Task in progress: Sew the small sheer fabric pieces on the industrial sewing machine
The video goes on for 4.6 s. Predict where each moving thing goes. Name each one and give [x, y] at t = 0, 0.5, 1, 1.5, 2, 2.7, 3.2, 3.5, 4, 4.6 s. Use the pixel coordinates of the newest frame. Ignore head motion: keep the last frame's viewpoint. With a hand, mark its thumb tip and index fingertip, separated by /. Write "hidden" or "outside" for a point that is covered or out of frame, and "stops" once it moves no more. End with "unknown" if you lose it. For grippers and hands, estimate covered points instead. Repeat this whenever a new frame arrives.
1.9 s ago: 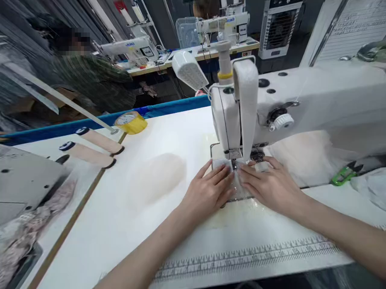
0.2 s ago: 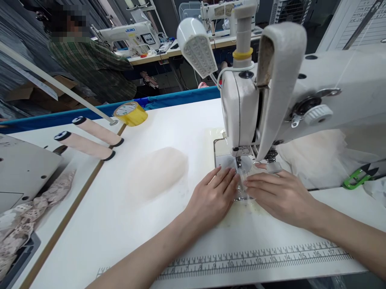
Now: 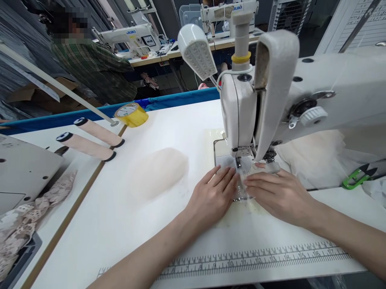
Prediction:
sheer pale pink fabric piece: [241, 177] [240, 175] [239, 173] [238, 171] [237, 167] [241, 171] [242, 168] [240, 167] [239, 170] [238, 170]
left hand: [235, 190]/[241, 176] [235, 193]/[242, 180] [241, 199]/[242, 184] [237, 188]/[238, 174] [235, 184]/[238, 172] [242, 173]/[235, 167] [241, 176]/[241, 176] [240, 180]/[241, 179] [237, 189]/[237, 175] [238, 185]/[238, 171]
right hand: [255, 187]/[247, 191] [254, 186]/[244, 188] [251, 189]/[243, 183] [250, 181]/[243, 173] [255, 174]/[243, 170] [250, 167]/[249, 168] [252, 170]/[249, 172] [258, 173]/[245, 169] [261, 175]/[244, 174] [261, 173]/[243, 169]

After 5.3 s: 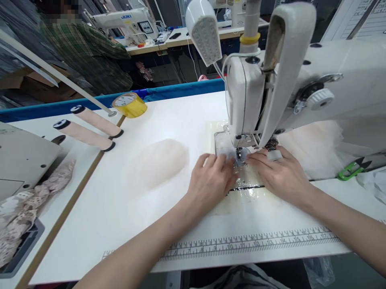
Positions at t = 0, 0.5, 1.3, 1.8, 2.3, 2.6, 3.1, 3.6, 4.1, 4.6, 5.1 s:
sheer pale pink fabric piece: [240, 163] [240, 171] [243, 181] [245, 180] [244, 183] [244, 183] [244, 186] [252, 209] [243, 179] [244, 171] [243, 166]
left hand: [239, 175]/[236, 162] [230, 175]/[224, 166] [238, 179]/[237, 181] [236, 182]/[238, 188] [236, 184]/[240, 188] [235, 184]/[241, 188] [236, 185]/[241, 191] [253, 207]/[251, 210] [241, 184]/[243, 179] [241, 183]/[247, 172] [243, 181]/[244, 167]
right hand: [264, 164]/[248, 161] [269, 165]/[252, 174] [250, 176]/[245, 176] [252, 180]/[244, 174] [253, 183]/[249, 177] [255, 184]/[248, 181] [256, 184]/[243, 184] [263, 208]/[258, 213] [247, 171]/[245, 176] [251, 171]/[248, 162] [249, 165]/[248, 157]

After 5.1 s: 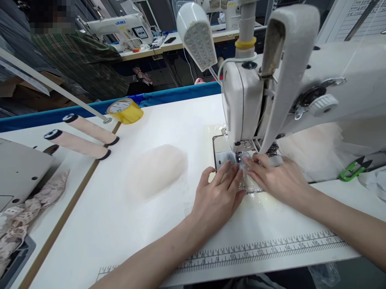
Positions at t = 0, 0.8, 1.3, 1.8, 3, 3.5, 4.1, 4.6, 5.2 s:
left hand: [244, 187]/[244, 172] [243, 184]/[244, 169] [235, 185]/[248, 172] [239, 177]/[246, 176] [243, 166]/[242, 166] [240, 169]/[243, 171] [239, 182]/[246, 176] [240, 194]/[246, 179] [244, 190]/[246, 172]
right hand: [250, 169]/[247, 161] [247, 172]/[246, 158] [252, 181]/[250, 177] [255, 176]/[248, 176] [252, 166]/[254, 168] [254, 167]/[248, 166] [253, 178]/[250, 181] [258, 181]/[248, 180] [258, 175]/[248, 175]

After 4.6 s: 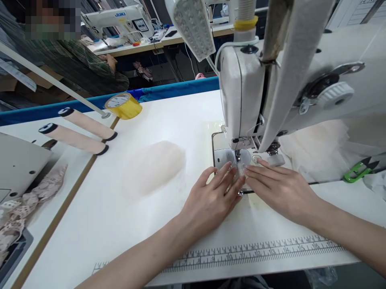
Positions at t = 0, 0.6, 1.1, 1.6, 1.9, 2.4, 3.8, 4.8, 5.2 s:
left hand: [239, 194]/[244, 179] [242, 189]/[245, 170] [240, 186]/[243, 171] [241, 184]/[241, 169] [240, 182]/[240, 167] [240, 182]/[239, 166] [244, 185]/[242, 169] [246, 192]/[242, 168] [246, 190]/[241, 169]
right hand: [257, 181]/[247, 180] [258, 175]/[247, 174] [248, 178]/[243, 167] [247, 176]/[242, 164] [247, 174]/[242, 163] [247, 173]/[242, 160] [260, 179]/[244, 180] [265, 173]/[247, 170] [263, 173]/[246, 168]

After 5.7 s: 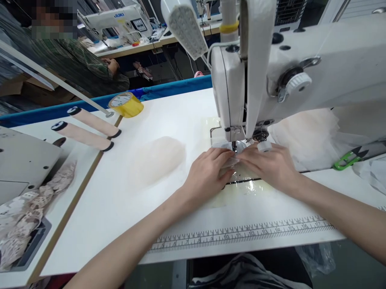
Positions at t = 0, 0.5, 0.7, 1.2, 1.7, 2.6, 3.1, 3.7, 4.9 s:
sheer pale pink fabric piece: [235, 159] [237, 158] [234, 159] [233, 156] [232, 153] [230, 147] [218, 163] [143, 171] hidden
left hand: [231, 167]/[235, 154] [236, 162]/[239, 160] [231, 174]/[238, 164] [230, 174]/[237, 163] [230, 170]/[236, 160] [230, 165]/[233, 154] [214, 175]/[217, 183] [121, 146]/[131, 151] [254, 182]/[261, 180]
right hand: [246, 154]/[241, 159] [244, 159]/[241, 162] [246, 169]/[239, 168] [244, 172]/[238, 166] [242, 167]/[238, 158] [243, 163]/[239, 153] [238, 183]/[223, 165] [155, 148]/[161, 155] [326, 130]/[312, 132]

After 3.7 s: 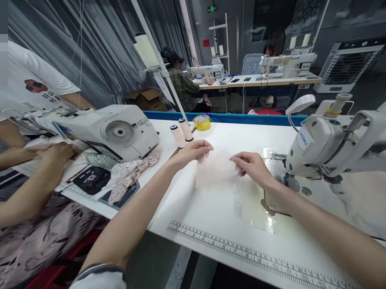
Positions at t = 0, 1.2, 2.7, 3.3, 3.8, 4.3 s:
sheer pale pink fabric piece: hidden [370, 194] [333, 243] [309, 224] [304, 220] [302, 222]
left hand: [212, 149]/[212, 154] [316, 215]/[323, 217] [350, 245]/[321, 223] [314, 214]/[309, 219] [308, 205]/[301, 209] [304, 194]/[308, 213]
right hand: [233, 157]/[230, 163] outside/[385, 190] [320, 221]/[344, 237] [325, 201]/[328, 223] [322, 214]/[312, 205] [326, 223]/[316, 219]

